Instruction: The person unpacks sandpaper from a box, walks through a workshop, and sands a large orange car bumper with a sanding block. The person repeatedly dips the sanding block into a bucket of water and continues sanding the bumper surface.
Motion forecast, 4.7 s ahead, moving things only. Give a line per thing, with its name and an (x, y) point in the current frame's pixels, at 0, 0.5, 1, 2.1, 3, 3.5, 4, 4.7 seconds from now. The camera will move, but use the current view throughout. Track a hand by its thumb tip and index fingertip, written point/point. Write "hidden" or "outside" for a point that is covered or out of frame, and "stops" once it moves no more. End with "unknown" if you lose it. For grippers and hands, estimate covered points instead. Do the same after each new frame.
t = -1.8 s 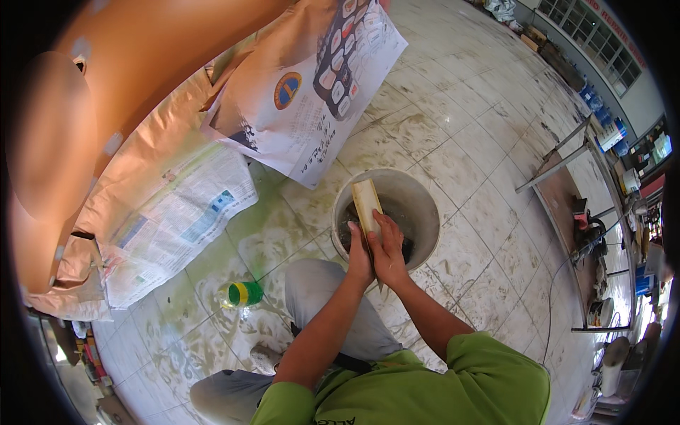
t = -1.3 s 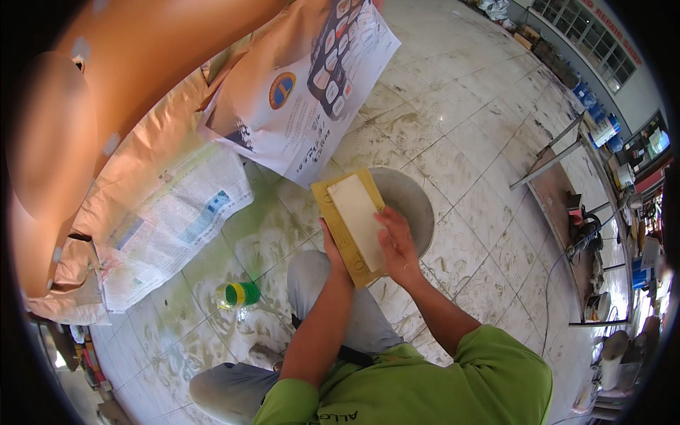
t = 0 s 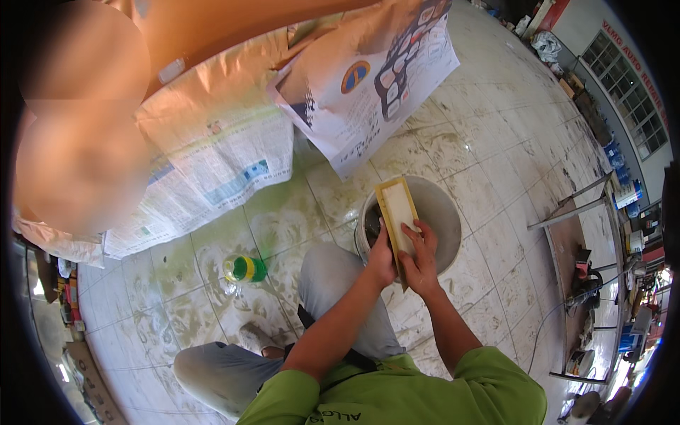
white sanding block wrapped in sandpaper: (399, 221) (397, 217) (386, 221) hidden (414, 232) stops
green plastic bottle with yellow label: (245, 269) (245, 269) (245, 269) (396, 213) (446, 276) (437, 301) (438, 284) (438, 295)
left hand: (382, 219)/(410, 219) (404, 223)/(387, 191) (237, 264)/(220, 263) (396, 128)/(399, 162) (427, 198)/(445, 204) unknown
right hand: (402, 254)/(403, 227) (393, 243)/(404, 213) (396, 242)/(391, 219) (391, 247)/(411, 184) (439, 300)/(462, 262) (424, 306)/(452, 292) (425, 285)/(453, 285) (390, 333)/(398, 330)

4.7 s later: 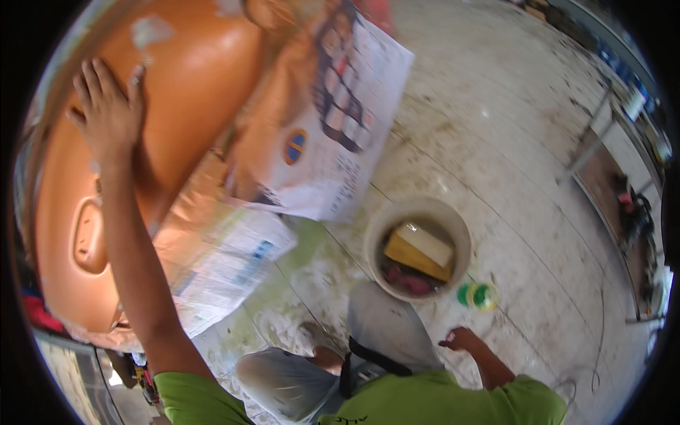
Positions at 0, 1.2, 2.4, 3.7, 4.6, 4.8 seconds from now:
white sanding block wrapped in sandpaper: (421, 250) (415, 248) (412, 242) (410, 244) (256, 73) (142, 61)
left hand: (139, 67)/(102, 50) (180, 133)/(141, 95) (171, 109)/(125, 80) (167, 46)/(128, 21) (171, 125)/(144, 77) (117, 166)/(80, 150)
right hand: (438, 346)/(448, 339) (408, 246)/(420, 235) (403, 253)/(420, 234) (413, 248)/(419, 233) (280, 98)/(216, 75) (145, 80)/(98, 84)

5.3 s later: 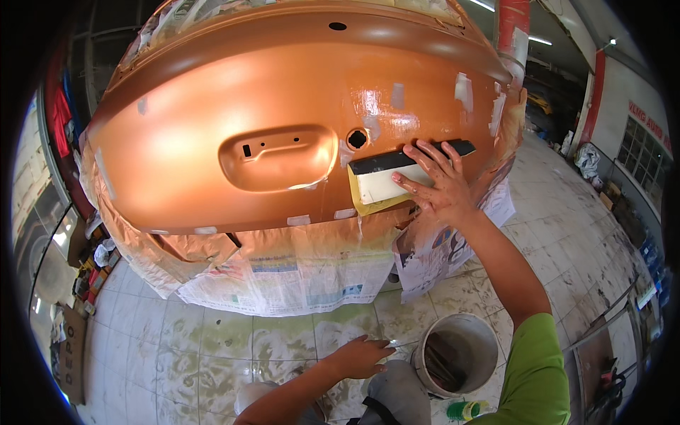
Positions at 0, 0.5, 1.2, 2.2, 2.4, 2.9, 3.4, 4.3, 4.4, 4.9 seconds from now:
white sanding block wrapped in sandpaper: (402, 176) (391, 161) (346, 115) (364, 162) (392, 193) (384, 188) (388, 172) (393, 166) (375, 115) (384, 84)
left hand: (383, 370)/(392, 351) (382, 383)/(390, 365) (377, 382)/(383, 363) (367, 382)/(373, 361) (361, 378)/(366, 356) stops
right hand: (411, 194)/(392, 176) (401, 182)/(385, 158) (364, 142)/(344, 118) (381, 164)/(364, 147) (395, 197)/(379, 183) (391, 194)/(376, 177) (396, 182)/(379, 162) (400, 176)/(384, 154) (387, 138)/(370, 112) (397, 118)/(384, 92)

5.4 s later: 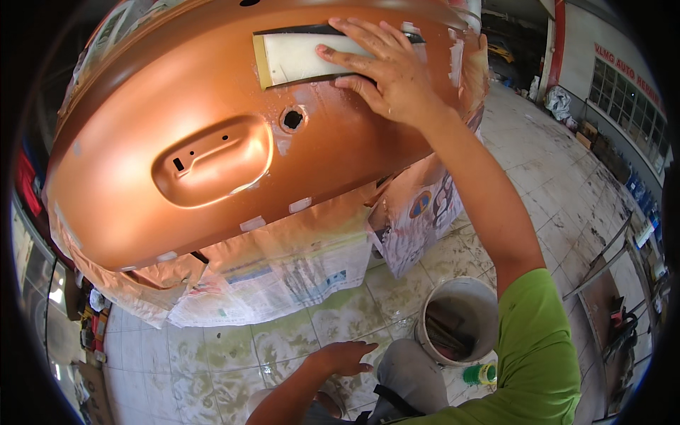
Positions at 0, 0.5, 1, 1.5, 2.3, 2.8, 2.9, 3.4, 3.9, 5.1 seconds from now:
white sanding block wrapped in sandpaper: (322, 56) (346, 108) (327, 49) (345, 98) (366, 150) (364, 160) (360, 150) (360, 154) (356, 166) (261, 126)
left hand: (370, 368)/(375, 342) (369, 368)/(373, 342) (369, 368)/(372, 343) (371, 368)/(375, 342) (365, 368)/(367, 342) (360, 363)/(363, 337) (360, 363)/(362, 336) (361, 368)/(364, 342) (363, 370)/(367, 344) (378, 374)/(381, 348)
right hand: (349, 90)/(327, 63) (361, 123)/(338, 96) (351, 85)/(328, 55) (362, 115)/(340, 89) (371, 157)/(353, 134) (370, 167)/(351, 151) (371, 158)/(350, 143) (367, 167)/(348, 148) (361, 179)/(344, 158) (292, 161)/(261, 144)

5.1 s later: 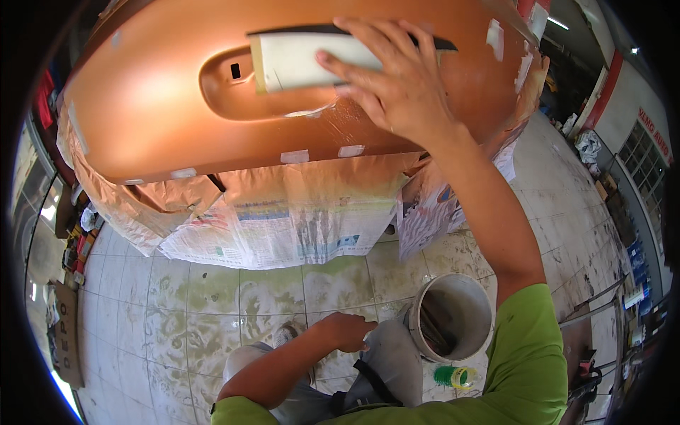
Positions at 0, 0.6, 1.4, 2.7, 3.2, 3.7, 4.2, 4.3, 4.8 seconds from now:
white sanding block wrapped in sandpaper: (331, 60) (355, 115) (271, 133) (348, 129) (306, 131) (238, 137) (221, 145) (242, 143) (245, 145)
left hand: (364, 349)/(372, 324) (359, 343)/(363, 321) (367, 341)/(373, 317) (331, 336)/(332, 315) (345, 337)/(349, 313) (352, 331)/(355, 309) (362, 338)/(368, 315) (352, 336)/(357, 313) (339, 335)/(344, 310)
right hand: (352, 104)/(328, 77) (374, 135)/(354, 115) (289, 152)/(255, 141) (361, 147)/(335, 133) (329, 147)/(295, 137) (247, 165)/(214, 151) (225, 170)/(202, 153) (246, 171)/(221, 158) (241, 176)/(221, 159)

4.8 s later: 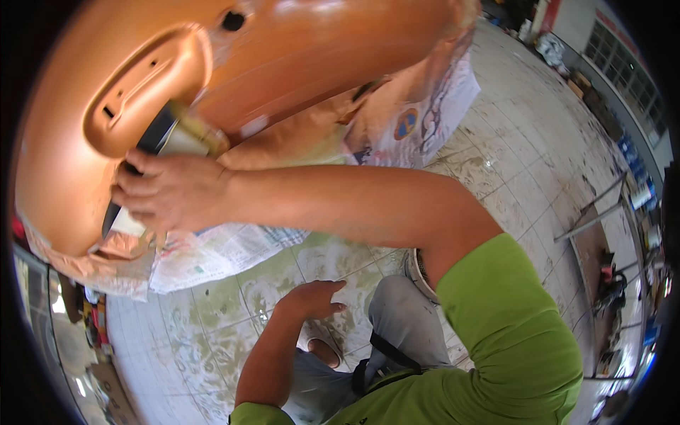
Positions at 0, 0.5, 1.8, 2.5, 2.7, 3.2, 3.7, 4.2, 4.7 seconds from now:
white sanding block wrapped in sandpaper: (161, 168) (258, 94) (211, 93) (202, 103) (240, 116) outside outside outside (419, 17)
white plastic bucket: (423, 276) (423, 276) (423, 276) (423, 276) (423, 276) (448, 256) (443, 258) (437, 260) (436, 261)
left hand: (343, 310)/(341, 283) (318, 295)/(320, 260) (211, 140)/(208, 114) (216, 143)/(209, 111) (231, 145)/(238, 111) outside outside outside (400, 28)/(425, 18)
right hand: (170, 200)/(146, 192) (282, 120)/(243, 114) (477, 176)/(480, 166) (503, 132)/(511, 115) (536, 179)/(541, 166) (470, 228)/(483, 225) (465, 222)/(475, 227) (449, 220)/(449, 211) (451, 221)/(450, 213)

